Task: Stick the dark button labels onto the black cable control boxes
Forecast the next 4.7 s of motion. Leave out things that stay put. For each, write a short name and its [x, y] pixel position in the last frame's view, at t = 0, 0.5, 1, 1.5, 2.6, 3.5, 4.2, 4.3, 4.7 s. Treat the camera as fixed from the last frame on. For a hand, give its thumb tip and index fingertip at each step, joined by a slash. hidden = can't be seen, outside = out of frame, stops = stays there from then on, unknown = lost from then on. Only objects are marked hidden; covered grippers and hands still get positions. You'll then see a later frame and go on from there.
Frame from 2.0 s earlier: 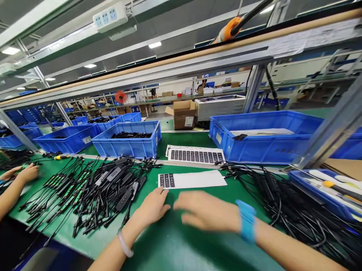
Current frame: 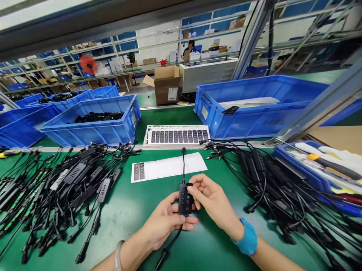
dark button label: [142, 171] [142, 171] [142, 171] [142, 171] [142, 171] [142, 171] [140, 171] [154, 174] [180, 181]
black cable control box: [104, 190] [104, 190] [104, 190] [104, 190] [104, 190] [104, 190] [104, 190] [104, 190] [126, 189]
left hand: [192, 220]/[190, 196] [195, 219]/[193, 197] [195, 218]/[193, 196] [195, 216]/[193, 197] [195, 209]/[195, 209] [171, 194]/[170, 177] unknown
right hand: [188, 185]/[190, 186] [187, 188]/[188, 189] [187, 189]/[188, 189] [186, 191]/[187, 190] [184, 188]/[180, 187] [236, 154]/[235, 147] [145, 168]/[146, 172] [160, 169]/[161, 171] [188, 179]/[189, 180]

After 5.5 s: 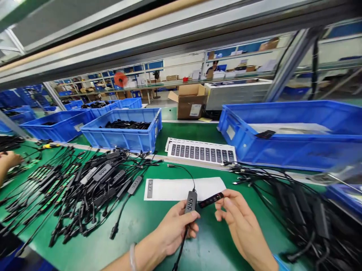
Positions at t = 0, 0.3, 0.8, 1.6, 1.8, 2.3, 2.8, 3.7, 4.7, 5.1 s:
dark button label: [211, 200] [208, 214] [208, 219] [209, 218] [209, 219] [208, 219] [208, 220] [207, 221] [203, 217] [222, 228]
black cable control box: [191, 203] [200, 214] [205, 218] [205, 218] [206, 218] [206, 217] [206, 219] [205, 220] [201, 219] [254, 194]
left hand: [201, 213]/[196, 205] [213, 234]/[205, 207] [217, 239]/[211, 212] [218, 237]/[212, 210] [217, 236]/[212, 210] [215, 236]/[213, 210] [216, 236]/[213, 212] [218, 236]/[211, 215] [212, 222]/[212, 225] [206, 226]/[204, 207]
right hand: [223, 196]/[221, 193] [211, 201]/[211, 202] [209, 206]/[209, 205] [209, 206]/[209, 204] [210, 206]/[209, 205] [210, 207]/[209, 205] [209, 207]/[209, 204] [208, 208]/[209, 197] [205, 215]/[199, 197] [257, 184]/[247, 175]

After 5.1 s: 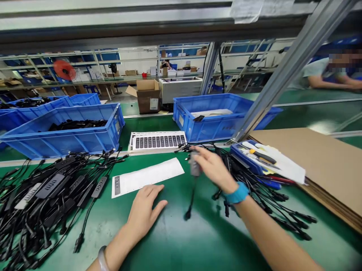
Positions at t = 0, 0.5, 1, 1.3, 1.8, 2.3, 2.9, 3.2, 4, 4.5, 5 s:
white label backing sheet: [148, 177] [148, 177] [156, 181] [157, 177] stops
dark button label: [178, 196] [196, 199] [217, 203] stops
black cable control box: [195, 163] [204, 181] [216, 203] stops
dark button label: [117, 185] [117, 185] [123, 181] [158, 181] [168, 179] [169, 191] [167, 196] stops
black cable control box: [100, 187] [100, 187] [100, 187] [106, 181] [150, 187] [166, 199] stops
left hand: [167, 199]/[165, 186] [171, 210]/[163, 184] [144, 187]/[145, 175] [104, 183]/[101, 182] [154, 200]/[155, 179] [176, 213]/[171, 189] [174, 212]/[171, 189] [173, 212]/[171, 189] [173, 210]/[171, 189] [174, 208]/[171, 189] [175, 210]/[175, 195]
right hand: [195, 156]/[191, 152] [138, 175]/[134, 172] [131, 173]/[134, 175] [165, 177]/[167, 178] [175, 174]/[176, 173] [170, 179]/[173, 182] [166, 187]/[169, 187] [165, 186]/[169, 187] [166, 186]/[168, 187] [165, 188]/[167, 187] [162, 198]/[164, 177]

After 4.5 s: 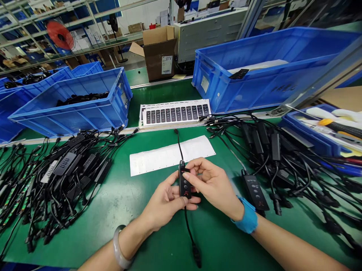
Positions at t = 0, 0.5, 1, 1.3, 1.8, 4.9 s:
full sheet of dark button labels: [177, 114] [177, 114] [177, 114] [177, 114] [177, 114] [175, 133]
dark button label: [186, 183] [186, 180] [185, 180] [178, 177] hidden hidden
left hand: [196, 198]/[190, 172] [198, 201]/[195, 180] [192, 186]/[194, 187] [185, 183]/[185, 189] [191, 195]/[192, 181] [132, 176]/[130, 158]
right hand: [183, 174]/[186, 171] [179, 183]/[181, 158] [188, 163]/[178, 173] [180, 175]/[175, 166] [181, 167]/[179, 156] [138, 162]/[143, 161]

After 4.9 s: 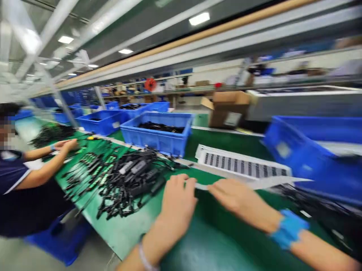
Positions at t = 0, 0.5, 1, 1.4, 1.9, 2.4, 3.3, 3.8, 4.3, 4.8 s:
full sheet of dark button labels: [243, 185] outside outside [242, 265] outside [234, 263] [216, 256] [219, 253] [216, 250] [215, 253]
left hand: [196, 202]/[198, 185] [186, 260]/[183, 261] [192, 255]/[186, 259] [181, 247]/[180, 253] [199, 255]/[190, 249] [214, 266]/[202, 255] outside/[208, 270] outside/[217, 268] outside/[216, 269] [227, 270]/[216, 269]
right hand: [212, 193]/[211, 194] [207, 269]/outside [206, 270]/outside [208, 261]/outside [203, 259]/[204, 267] [221, 267]/outside outside outside outside outside

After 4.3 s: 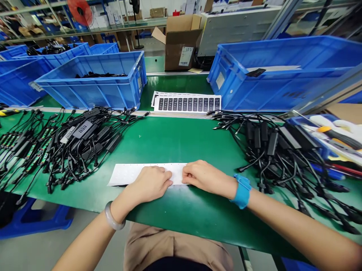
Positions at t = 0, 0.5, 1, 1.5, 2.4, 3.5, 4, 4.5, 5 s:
full sheet of dark button labels: [159, 172] [158, 175] [160, 174] [164, 168] [165, 171] [166, 154] [173, 130] [165, 123] [165, 123]
dark button label: hidden hidden hidden hidden hidden [216, 153] [226, 125] [220, 128] [213, 131]
black cable control box: hidden hidden hidden hidden hidden hidden hidden [110, 143] [139, 109]
left hand: [170, 181]/[164, 183] [170, 180]/[164, 183] [170, 177]/[165, 183] [170, 170]/[167, 173] [148, 175]/[146, 174] [111, 144]/[121, 143] [136, 141]/[136, 135] [110, 150]/[111, 147] [146, 121]/[142, 105]
right hand: [185, 178]/[189, 183] [199, 180]/[198, 185] [185, 173]/[188, 177] [188, 170]/[185, 176] [182, 170]/[188, 175] [218, 140]/[216, 139] [241, 118]/[237, 122] unknown

